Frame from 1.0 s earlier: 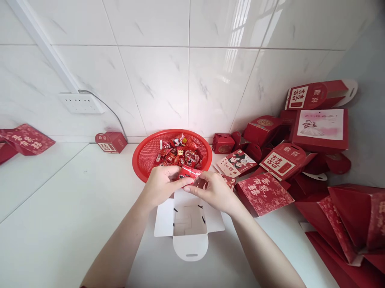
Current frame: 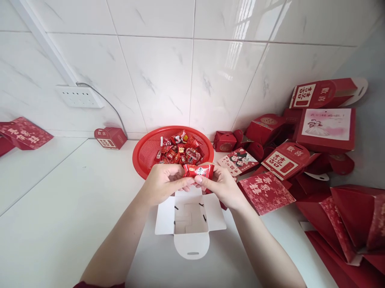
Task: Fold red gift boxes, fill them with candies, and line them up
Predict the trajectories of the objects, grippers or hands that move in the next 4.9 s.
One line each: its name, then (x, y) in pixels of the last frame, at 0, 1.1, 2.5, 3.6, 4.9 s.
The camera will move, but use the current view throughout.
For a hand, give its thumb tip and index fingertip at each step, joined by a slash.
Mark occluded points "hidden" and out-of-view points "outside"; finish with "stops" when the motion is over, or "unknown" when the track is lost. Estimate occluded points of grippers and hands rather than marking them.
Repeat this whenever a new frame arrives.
left hand: (195, 179)/(191, 182) (181, 161)/(185, 179) (165, 170)/(165, 166) (161, 172)/(162, 166) (171, 149)/(169, 147)
right hand: (196, 176)/(196, 176) (203, 173)/(200, 170) (218, 168)/(213, 168) stops

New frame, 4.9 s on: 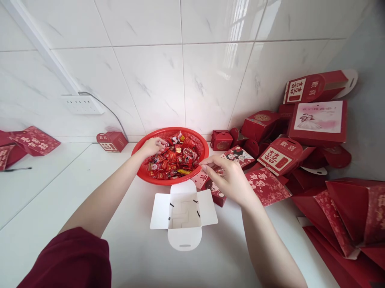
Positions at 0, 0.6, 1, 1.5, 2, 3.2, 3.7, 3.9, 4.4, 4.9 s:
small red and pink candy: hidden (160, 159) (178, 162) hidden hidden hidden hidden hidden hidden hidden
dark red candy packet with white heart: hidden hidden hidden hidden hidden (169, 142) (186, 171) (183, 175) (178, 203) (179, 218)
left hand: (167, 150)/(166, 148) (167, 162)/(163, 161) (178, 165)/(175, 164) (160, 155)/(158, 154) (162, 155)/(160, 153) (173, 148)/(168, 148) (192, 179)/(192, 185) (182, 176)/(181, 184) (170, 167)/(165, 174) (172, 169)/(168, 174)
right hand: (205, 166)/(201, 167) (202, 169)/(198, 169) (188, 176)/(186, 165) (202, 169)/(198, 168) (204, 167)/(201, 169) (201, 168)/(198, 172) (197, 167)/(198, 180) (193, 173)/(191, 181) (186, 196)/(183, 197) (190, 213)/(183, 215)

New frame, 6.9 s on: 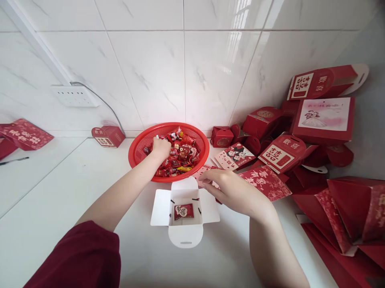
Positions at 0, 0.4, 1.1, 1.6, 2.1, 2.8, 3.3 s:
small red candy: hidden hidden hidden hidden hidden (183, 162) (183, 179)
left hand: (175, 155)/(176, 152) (189, 173)/(196, 159) (183, 163)/(187, 156) (176, 159)/(179, 154) (176, 177)/(177, 173) (183, 159)/(188, 161) (167, 160)/(170, 159)
right hand: (204, 182)/(201, 188) (203, 182)/(200, 187) (200, 183)/(198, 189) (201, 183)/(198, 188) (202, 183)/(200, 191) (188, 172)/(187, 160) (188, 181)/(184, 174)

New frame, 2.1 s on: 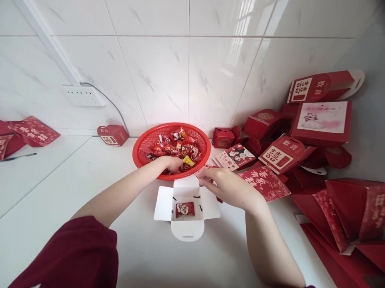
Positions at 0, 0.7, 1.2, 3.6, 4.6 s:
small red candy: hidden (186, 159) (188, 175) (181, 199) (181, 199)
left hand: (178, 175)/(179, 171) (186, 156)/(191, 158) (171, 157)/(173, 157) (168, 158)/(166, 160) (153, 152)/(154, 154)
right hand: (204, 179)/(202, 187) (191, 168)/(191, 157) (191, 177)/(187, 170) (158, 209)/(148, 222) (174, 156)/(163, 155)

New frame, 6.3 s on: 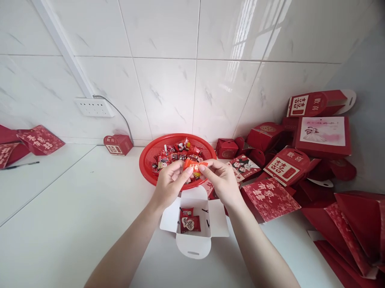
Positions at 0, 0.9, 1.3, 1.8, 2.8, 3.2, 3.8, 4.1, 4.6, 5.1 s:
red gift box with white interior and cord handle: (194, 222) (194, 222) (194, 222) (197, 224) (194, 238) (195, 241) (196, 241) (201, 246) (198, 246) (145, 239)
orange-red candy packet: (195, 165) (197, 176) (204, 226) (204, 226) hidden hidden hidden hidden hidden hidden
left hand: (194, 168)/(194, 171) (186, 168)/(190, 172) (163, 203)/(167, 203) (177, 238)/(179, 207) (187, 252)/(182, 207) (188, 254)/(189, 212) (188, 251)/(193, 218) (206, 252)/(206, 212) (194, 239)/(204, 215) (164, 248)/(170, 217)
right hand: (199, 166)/(198, 171) (202, 173)/(196, 170) (224, 189)/(217, 188) (236, 230)/(235, 197) (205, 237)/(208, 203) (207, 240)/(199, 232) (208, 242)/(199, 228) (214, 238)/(204, 222) (212, 239)/(201, 231) (216, 238)/(207, 231)

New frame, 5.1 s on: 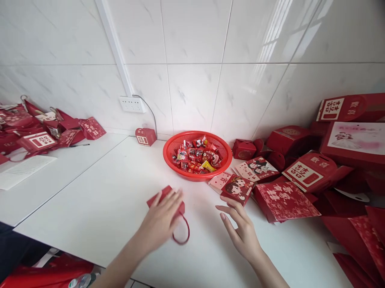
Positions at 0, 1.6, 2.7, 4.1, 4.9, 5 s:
red gift box with white interior and cord handle: (167, 205) (140, 142) stops
red and pink gift box with cartoon couple: (232, 187) (232, 187) (232, 187) (224, 191) (206, 250) (211, 240)
left hand: (180, 215)/(187, 193) (141, 141)/(137, 137) (142, 139)/(138, 136) (209, 191)/(206, 199) (204, 225)/(190, 228) (206, 212)/(199, 223)

